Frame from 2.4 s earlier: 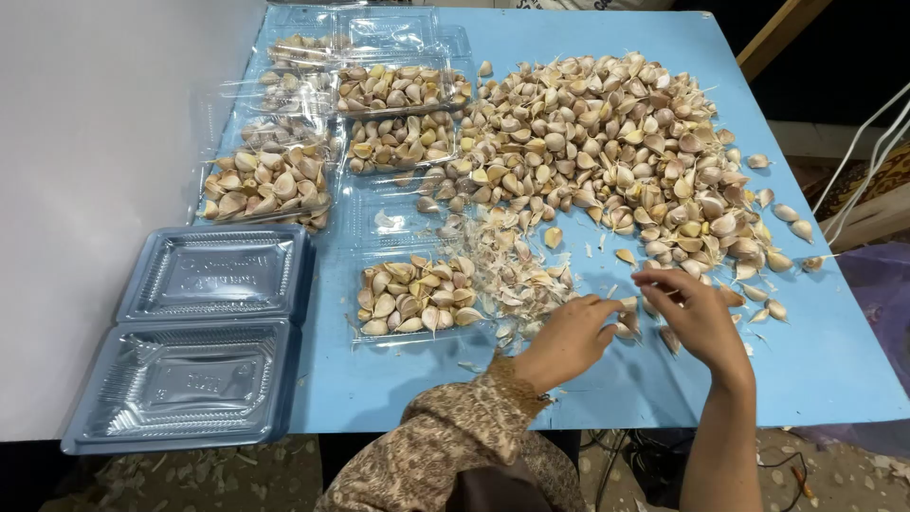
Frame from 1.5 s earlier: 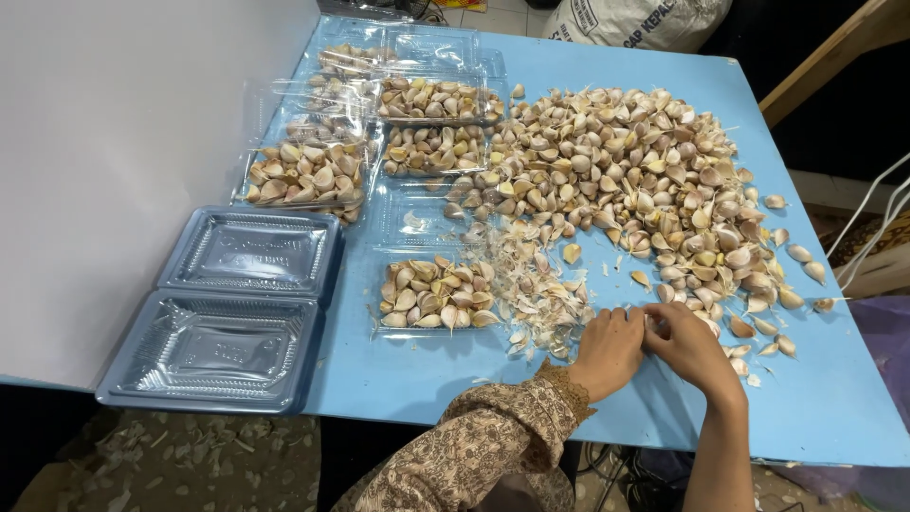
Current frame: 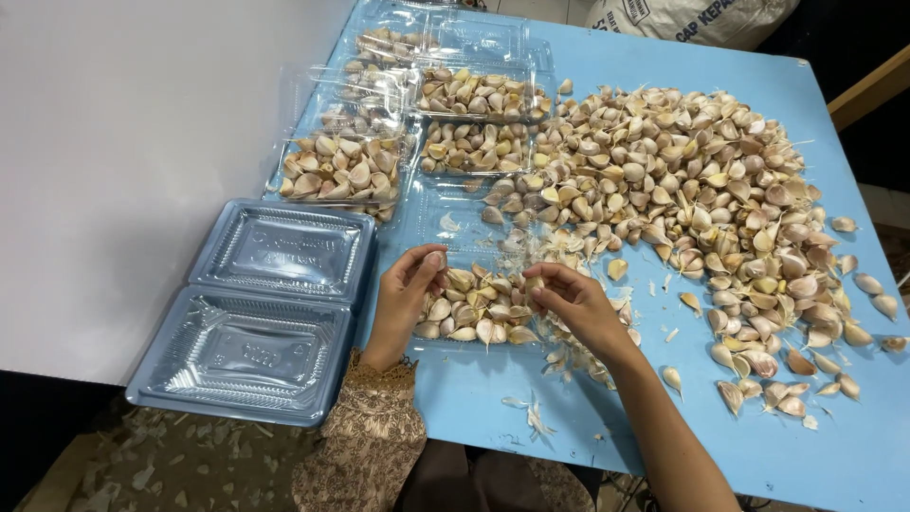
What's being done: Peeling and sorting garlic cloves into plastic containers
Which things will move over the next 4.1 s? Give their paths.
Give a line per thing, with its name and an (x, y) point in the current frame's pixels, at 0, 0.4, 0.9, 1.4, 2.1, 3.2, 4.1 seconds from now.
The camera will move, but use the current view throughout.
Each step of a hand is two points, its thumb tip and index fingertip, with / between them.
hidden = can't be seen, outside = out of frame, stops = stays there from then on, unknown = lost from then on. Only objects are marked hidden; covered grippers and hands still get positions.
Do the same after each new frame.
pale garlic clove: (434, 262) (448, 272) (503, 287) (507, 286) (504, 292) (507, 288) (507, 298)
left hand: (435, 256)/(444, 249) (455, 268)/(461, 260) (505, 298)/(507, 274) (505, 292)/(503, 279) (513, 295)/(513, 280) (495, 285)/(514, 271) (510, 304)/(510, 285)
right hand: (534, 294)/(526, 272) (534, 291)/(527, 263) (514, 301)/(512, 275) (526, 286)/(518, 280) (522, 289)/(515, 292) (540, 293)/(536, 261) (515, 296)/(514, 290)

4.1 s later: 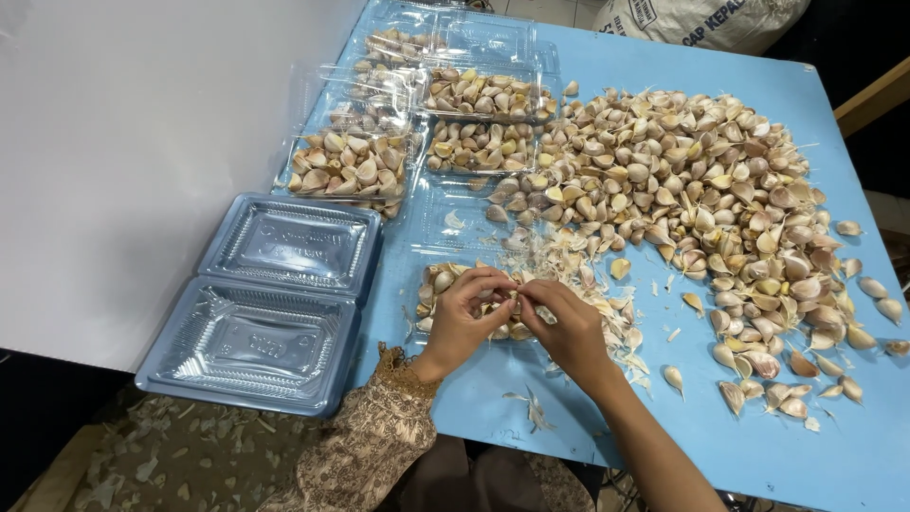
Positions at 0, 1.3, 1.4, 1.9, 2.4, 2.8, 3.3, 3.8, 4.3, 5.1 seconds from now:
pale garlic clove: (512, 296) (494, 282) (497, 281) (471, 284) hidden hidden hidden hidden hidden hidden
slender pale garlic clove: (671, 377) (671, 377) (671, 377) (671, 377) (671, 377) (671, 377) (671, 377) (671, 377) (671, 377) (652, 389)
left hand: (514, 302)/(514, 283) (480, 280)/(492, 269) (484, 279)/(495, 268) (473, 279)/(490, 265) (432, 296)/(435, 274) (431, 319)/(436, 296) (449, 328)/(457, 319) (471, 315)/(481, 310) (648, 375)/(662, 362) (650, 390)/(653, 382)
right hand: (520, 295)/(518, 288) (648, 259)/(642, 239) (636, 255)/(632, 227) (545, 280)/(539, 259) (530, 281)/(529, 267) (522, 296)/(511, 288) (515, 303)/(508, 294) (525, 297)/(511, 288) (715, 295)/(709, 277) (695, 332)/(679, 311)

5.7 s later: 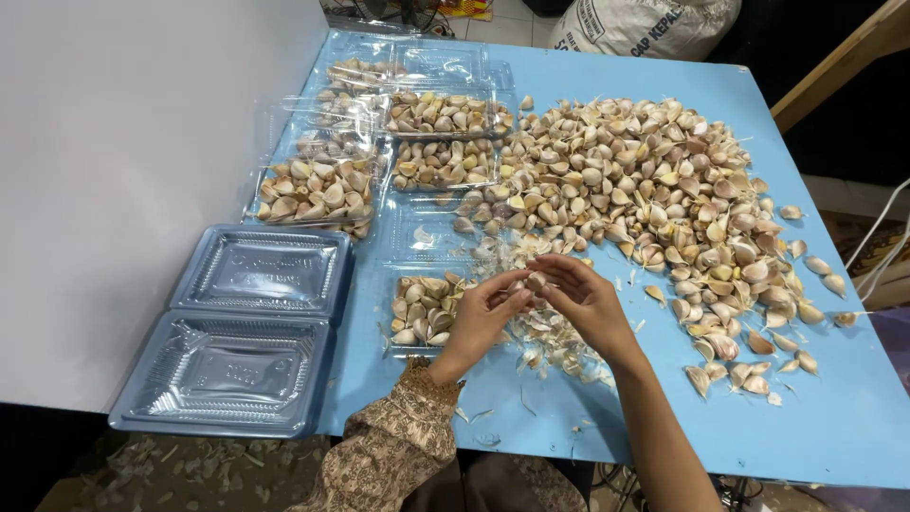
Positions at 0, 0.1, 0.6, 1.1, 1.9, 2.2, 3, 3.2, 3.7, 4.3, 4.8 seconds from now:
slender pale garlic clove: (533, 283) (531, 286) (522, 289) (521, 294) (520, 291) (527, 289) (474, 296) hidden hidden hidden hidden
left hand: (530, 291)/(533, 272) (533, 297)/(530, 274) (522, 294)/(523, 279) (530, 299)/(530, 279) (521, 298)/(520, 277) (522, 293)/(525, 276) (468, 293)/(482, 272) (401, 287)/(395, 256) (413, 324)/(415, 309) (403, 265)/(392, 244) (392, 281)/(393, 263)
right hand: (543, 290)/(540, 256) (539, 294)/(537, 260) (535, 292)/(528, 277) (569, 273)/(557, 264) (534, 291)/(533, 291) (546, 290)/(542, 287) (554, 288)/(546, 266) (541, 291)/(532, 266) (509, 303)/(497, 283) (507, 277)/(507, 247) (515, 291)/(524, 262)

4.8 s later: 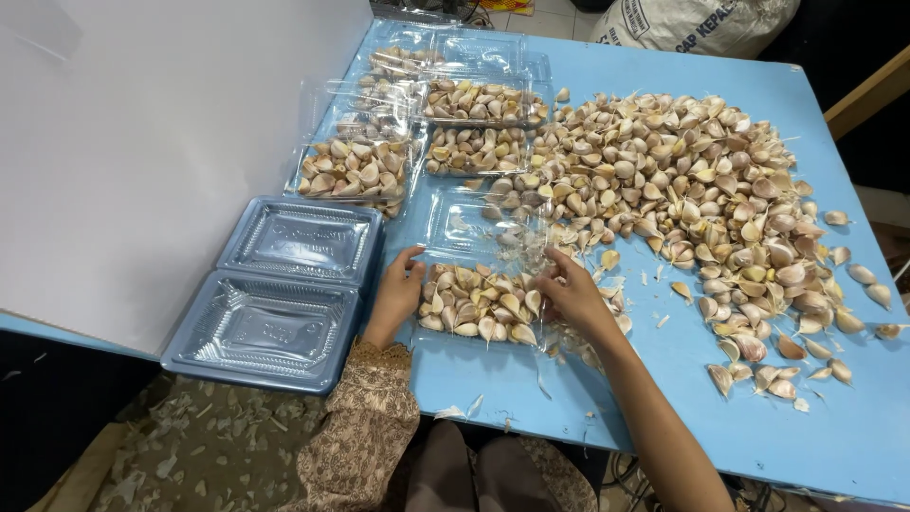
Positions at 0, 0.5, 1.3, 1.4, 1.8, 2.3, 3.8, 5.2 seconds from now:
clear clamshell container of garlic: (481, 276) (515, 239) (395, 88) (387, 84) (381, 95) (379, 93) (371, 97) (371, 97)
empty clear clamshell container: (282, 289) (282, 289) (282, 289) (282, 289) (282, 289) (282, 289) (272, 294) (470, 279)
left hand: (419, 264)/(422, 248) (447, 212)/(450, 199) (332, 73)/(330, 67) (325, 70)/(323, 63) (326, 84)/(323, 76) (326, 89)/(315, 89) (345, 318)/(342, 289) (421, 278)/(413, 256)
right hand: (539, 281)/(550, 253) (578, 243)/(584, 215) (455, 86)/(467, 66) (443, 84)/(455, 64) (429, 90)/(439, 70) (424, 102)/(431, 80) (372, 314)/(364, 296) (540, 281)/(535, 272)

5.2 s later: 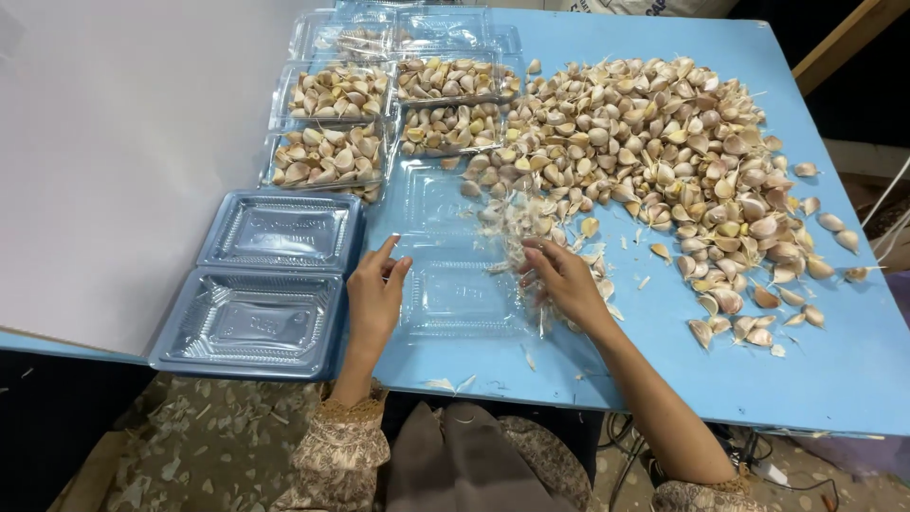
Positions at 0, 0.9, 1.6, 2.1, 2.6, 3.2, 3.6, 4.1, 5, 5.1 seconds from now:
cream garlic clove: hidden hidden hidden hidden hidden hidden (585, 242) (506, 234) (525, 252) (523, 253)
left hand: (406, 260)/(396, 238) (408, 255)/(396, 233) (494, 243)/(508, 230) (573, 281)/(571, 248) (594, 267)/(593, 232) (574, 267)/(578, 250) (586, 256)/(593, 234) (500, 234)/(516, 219) (515, 260)/(521, 243) (515, 259)/(522, 244)
right hand: (525, 252)/(520, 244) (543, 253)/(544, 252) (527, 159)/(528, 142) (551, 209)/(556, 202) (625, 207)/(632, 187) (620, 261)/(610, 237) (605, 256)/(605, 243) (607, 252)/(600, 233) (553, 244)/(535, 243) (551, 242)/(533, 242)

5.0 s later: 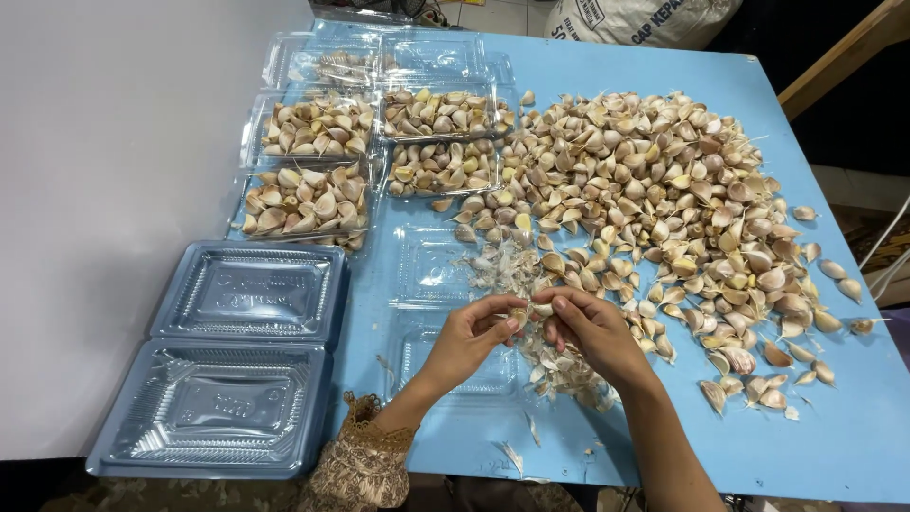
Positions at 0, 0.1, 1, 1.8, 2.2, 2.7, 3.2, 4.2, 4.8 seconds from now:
cream garlic clove: (529, 311) (527, 312) (521, 313) (509, 318) (518, 315) (508, 308) (512, 311) (510, 313) (516, 325)
left hand: (519, 322)/(524, 301) (519, 321)/(525, 302) (520, 324)/(526, 294) (510, 324)/(512, 305) (518, 327)/(520, 306) (514, 318)/(516, 298) (516, 324)/(514, 306) (514, 319)/(514, 305) (520, 333)/(521, 319)
right hand: (559, 302)/(538, 299) (557, 300)/(536, 298) (533, 320)/(519, 298) (524, 320)/(525, 312) (540, 316)/(538, 312) (520, 324)/(521, 312) (525, 316)/(525, 314) (526, 324)/(526, 318) (534, 314)/(536, 320)

